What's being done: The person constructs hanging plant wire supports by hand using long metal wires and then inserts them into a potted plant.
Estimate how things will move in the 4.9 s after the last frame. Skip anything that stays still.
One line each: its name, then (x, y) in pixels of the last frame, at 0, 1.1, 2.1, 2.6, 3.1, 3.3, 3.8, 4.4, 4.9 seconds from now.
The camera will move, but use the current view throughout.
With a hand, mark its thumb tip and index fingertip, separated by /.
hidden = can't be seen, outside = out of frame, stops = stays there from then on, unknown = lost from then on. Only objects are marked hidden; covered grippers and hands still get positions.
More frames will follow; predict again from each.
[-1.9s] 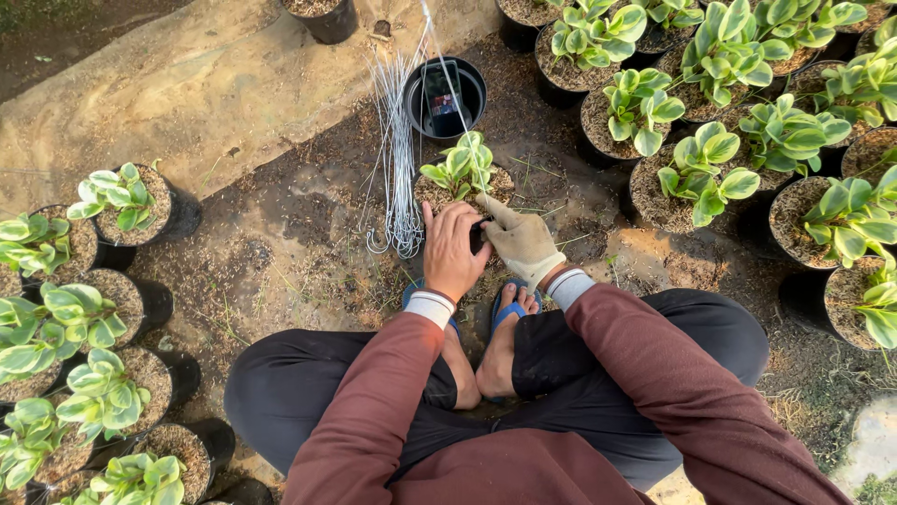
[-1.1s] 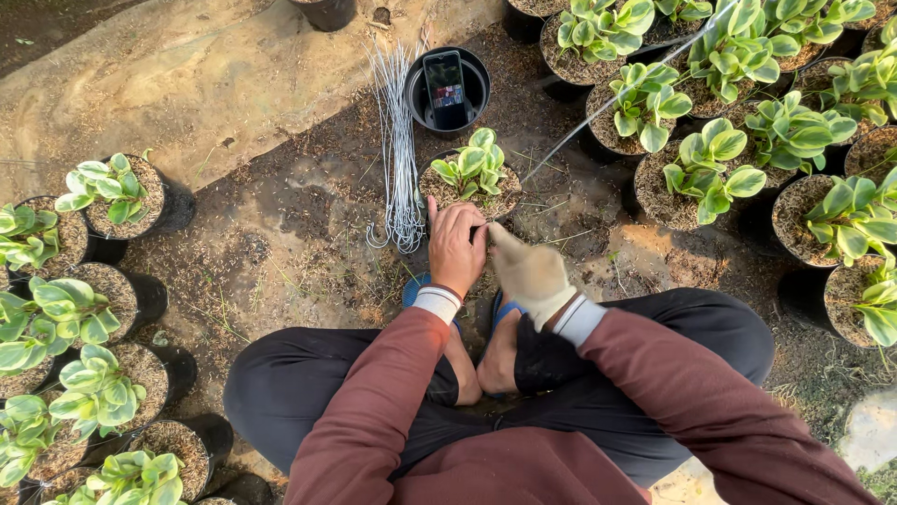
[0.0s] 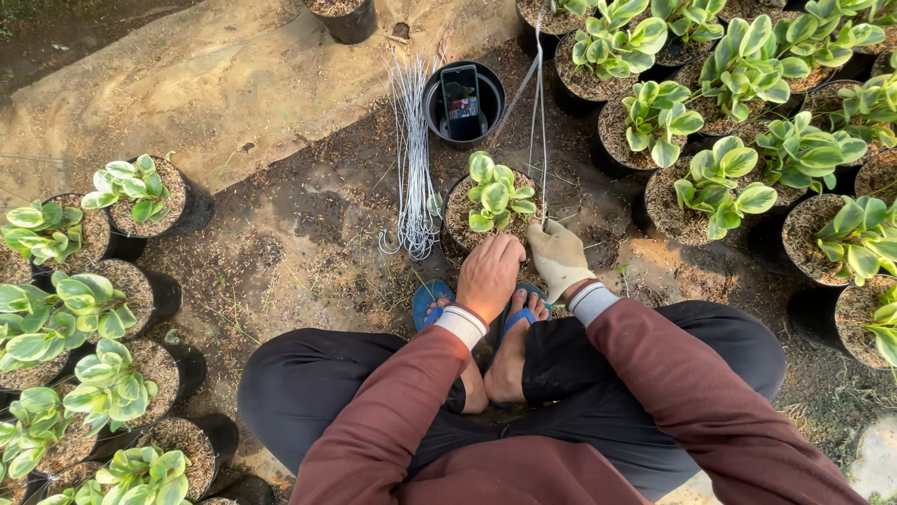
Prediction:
three-wire hanger with hook: (538, 105) (466, 138) (439, 148) (442, 146) (420, 116) (443, 105) (465, 65) (453, 77) (470, 67)
left hand: (517, 259)/(520, 254) (442, 181)/(427, 145) (494, 226)/(451, 179) (458, 218)/(435, 160) (466, 269)/(460, 259) (455, 271)/(464, 260) (483, 231)/(483, 227) (489, 227)/(493, 217) (507, 259)/(501, 226)
right hand: (536, 225)/(549, 220) (536, 218)/(536, 197) (485, 298)/(481, 287) (490, 301)/(487, 290) (494, 286)/(500, 272) (494, 287)/(499, 273) (521, 246)/(529, 211) (508, 239)/(513, 204) (512, 236)/(507, 210)

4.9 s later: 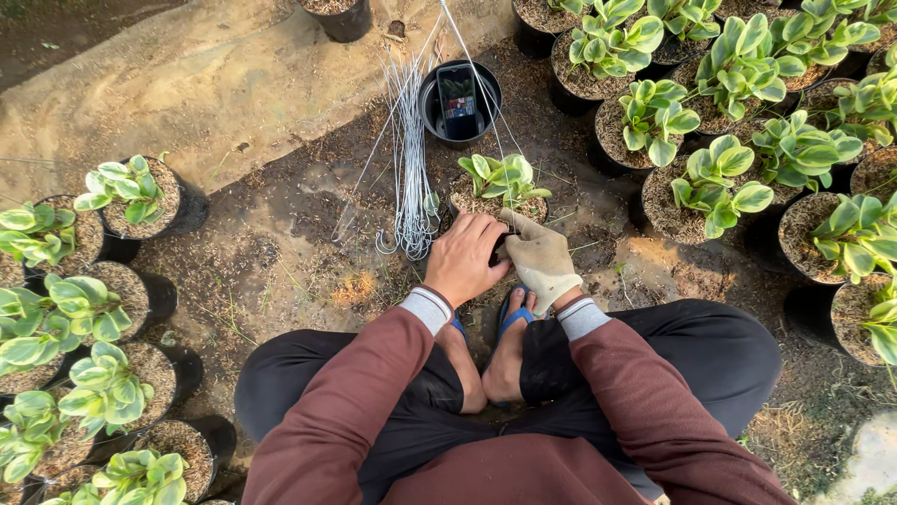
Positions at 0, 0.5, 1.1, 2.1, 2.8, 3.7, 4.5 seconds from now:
black pot with variegated plant: (499, 201) (507, 204) (506, 206) (500, 219) (501, 225) (487, 222) (491, 222)
three-wire hanger with hook: (469, 70) (470, 95) (552, 86) (559, 100) (569, 92) (533, 143) (570, 114)
left hand: (508, 263)/(502, 231) (510, 253)/(505, 233) (503, 243)/(499, 240) (505, 252)/(545, 212) (471, 206)/(445, 158) (529, 256)/(530, 229) (444, 261)/(456, 255)
right hand: (512, 239)/(507, 213) (515, 233)/(517, 211) (505, 272)/(509, 246) (520, 240)/(529, 245) (541, 245)/(549, 217) (488, 304)/(491, 299) (507, 289)/(505, 278)

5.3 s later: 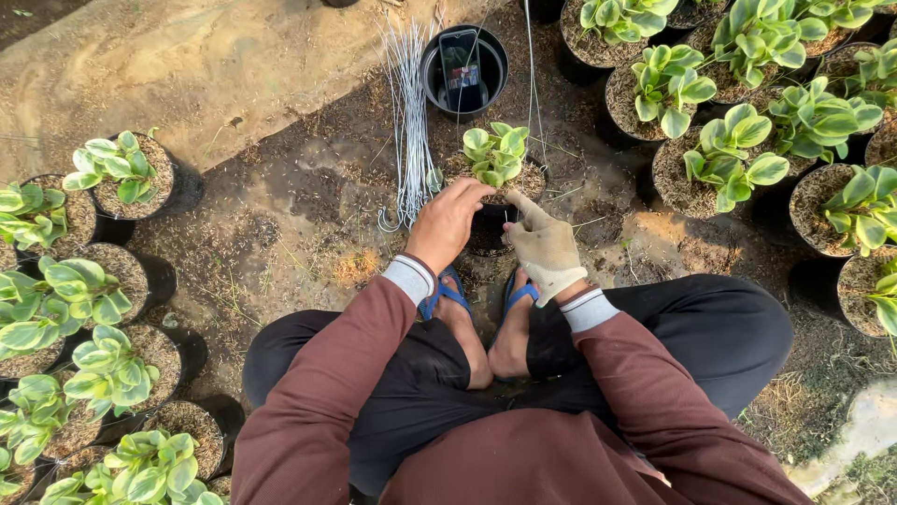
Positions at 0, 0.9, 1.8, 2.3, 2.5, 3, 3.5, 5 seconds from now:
black pot with variegated plant: (498, 182) (494, 176) (504, 179) (503, 184) (503, 182) (502, 186) (500, 186) (475, 222)
three-wire hanger with hook: (531, 77) (519, 67) (549, 55) (558, 62) (564, 66) (551, 58) (547, 52) (429, 81)
left hand: (476, 207)/(489, 191) (485, 208)/(492, 197) (511, 232)/(502, 212) (506, 223)/(498, 218) (507, 224)/(498, 220) (501, 218)/(493, 215) (507, 220)/(491, 214) (437, 144)/(357, 64)
right hand: (509, 225)/(511, 192) (511, 220)/(510, 187) (519, 218)/(516, 194) (524, 209)/(520, 186) (522, 208)/(516, 190) (507, 250)/(502, 225) (516, 230)/(505, 211) (526, 219)/(524, 208)

